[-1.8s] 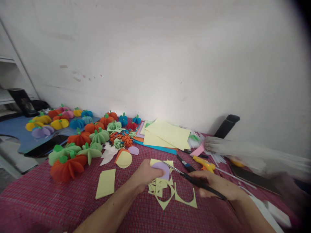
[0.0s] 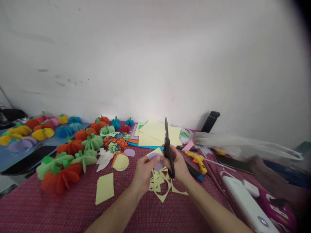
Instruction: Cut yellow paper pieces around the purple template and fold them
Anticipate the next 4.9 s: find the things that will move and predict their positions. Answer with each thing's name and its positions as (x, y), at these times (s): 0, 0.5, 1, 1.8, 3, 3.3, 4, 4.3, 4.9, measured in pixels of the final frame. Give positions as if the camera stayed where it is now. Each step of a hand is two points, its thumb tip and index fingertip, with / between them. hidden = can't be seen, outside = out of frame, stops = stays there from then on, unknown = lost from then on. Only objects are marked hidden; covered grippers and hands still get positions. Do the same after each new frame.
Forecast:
black-handled scissors: (168, 149) (171, 170) (169, 177) (167, 176) (179, 179) (181, 182) (182, 181) (185, 182) (185, 183)
purple paper template: (157, 161) (149, 159) (151, 160) (150, 160) (154, 164) (156, 166) (157, 167) (158, 169) (161, 174)
rounded yellow paper piece: (156, 153) (149, 151) (150, 152) (149, 152) (154, 155) (156, 157) (157, 158) (158, 159) (160, 165)
left hand: (159, 157)/(161, 155) (152, 152)/(152, 151) (153, 153)/(153, 153) (153, 153)/(152, 154) (159, 158)/(158, 158) (161, 160)/(160, 161) (162, 162)/(161, 162) (164, 165)/(162, 165) (167, 170)/(165, 171)
right hand: (159, 159)/(163, 148) (171, 180)/(165, 173) (168, 187)/(160, 176) (167, 184)/(160, 175) (178, 189)/(174, 188) (182, 192)/(173, 183) (182, 191)/(179, 191) (186, 192)/(183, 192) (191, 195)/(180, 190)

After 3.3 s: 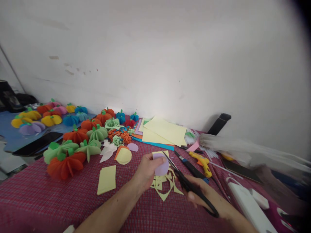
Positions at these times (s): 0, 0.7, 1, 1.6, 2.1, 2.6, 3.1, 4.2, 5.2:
black-handled scissors: (187, 184) (187, 182) (190, 185) (190, 186) (193, 186) (195, 186) (195, 185) (194, 182) (189, 161)
purple paper template: (161, 164) (162, 165) (163, 167) (165, 173) (165, 174) (165, 176) (166, 178) (165, 180) (164, 176)
rounded yellow paper piece: (162, 155) (162, 156) (163, 158) (165, 163) (165, 164) (165, 166) (166, 168) (166, 171) hidden
left hand: (167, 159)/(166, 159) (168, 161)/(166, 161) (169, 164)/(167, 164) (173, 170)/(170, 170) (172, 171)/(171, 171) (172, 175)/(172, 174) (171, 178)/(172, 176) (172, 180)/(172, 178) (170, 175)/(169, 173)
right hand: (187, 195)/(177, 184) (187, 193)/(183, 192) (191, 195)/(187, 194) (197, 199)/(184, 192) (195, 200)/(189, 196) (198, 199)/(189, 194) (202, 200)/(188, 192) (199, 196)/(187, 190) (186, 172)/(181, 163)

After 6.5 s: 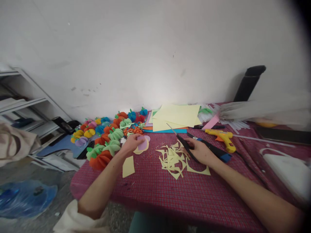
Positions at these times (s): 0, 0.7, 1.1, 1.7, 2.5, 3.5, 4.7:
black-handled scissors: (184, 143) (180, 150) (180, 153) (181, 153) (192, 160) stops
purple paper template: (142, 143) (139, 148) (138, 146) (138, 145) (141, 147) (141, 147) (177, 162)
left hand: (146, 140)/(145, 139) (138, 142)/(141, 140) (138, 140)/(139, 140) (138, 138)/(140, 138) (141, 149)/(137, 146) (141, 148)/(138, 149) (124, 163)/(137, 159)
right hand: (181, 148)/(180, 143) (188, 155)/(185, 149) (190, 157)/(184, 151) (190, 156)/(184, 152) (186, 151)/(185, 149) (185, 151)/(185, 150) (176, 158)/(176, 162)

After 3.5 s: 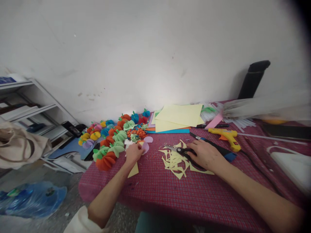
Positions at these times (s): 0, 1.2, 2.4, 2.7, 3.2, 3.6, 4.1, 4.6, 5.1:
purple paper template: (144, 148) (180, 161) (180, 161) (180, 159) (184, 150) (180, 147) (181, 151) stops
yellow paper square: (134, 170) (134, 170) (129, 165) (153, 148) (177, 147) (175, 138) (177, 143) (182, 145) (182, 146)
left hand: (144, 149)/(142, 150) (128, 163)/(140, 160) (126, 160)/(124, 162) (150, 151)/(146, 152) (173, 142)/(173, 139) (173, 140)/(174, 145) (176, 145)/(175, 149) (178, 145)/(181, 145) (177, 145)/(181, 146)
right hand: (188, 151)/(188, 150) (179, 157)/(179, 162) (180, 157)/(183, 162) (180, 156)/(180, 158) (185, 146)/(184, 147) (183, 145)/(181, 146) (182, 148)/(183, 151) stops

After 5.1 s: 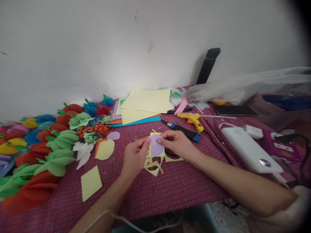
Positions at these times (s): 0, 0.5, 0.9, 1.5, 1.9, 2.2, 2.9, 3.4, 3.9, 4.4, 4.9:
purple paper template: (157, 146) (156, 145) (156, 145) (157, 146) (160, 146) (159, 147) (152, 138) (153, 140) (155, 148) stops
yellow paper square: (155, 140) (157, 141) (157, 143) (159, 145) (161, 145) (160, 147) (154, 136) (154, 139) (155, 147) stops
left hand: (151, 141)/(154, 140) (153, 142)/(156, 140) (154, 143)/(157, 141) (155, 142)/(157, 141) (158, 145)/(158, 145) (158, 147)/(157, 151) (151, 140)/(152, 146) (152, 141)/(152, 147) (149, 148)/(149, 154) (148, 144)/(148, 155) (145, 139)/(147, 155)
right hand: (157, 141)/(159, 144) (157, 140)/(159, 143) (157, 141)/(159, 144) (158, 141)/(160, 130) (159, 141)/(161, 130) (157, 143)/(159, 132) (156, 143)/(156, 147) (156, 144)/(156, 147) (158, 151)/(159, 154) (158, 151)/(159, 155) (159, 151)/(156, 153)

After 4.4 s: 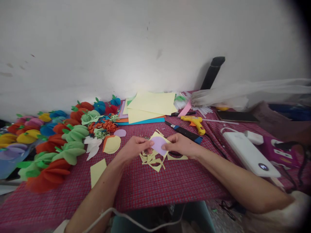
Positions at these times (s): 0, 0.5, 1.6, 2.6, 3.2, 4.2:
left hand: (153, 141)/(152, 151) (151, 136)/(152, 150) (158, 146)/(156, 154) (157, 147)/(154, 153) (156, 143)/(155, 151) (154, 141)/(153, 151)

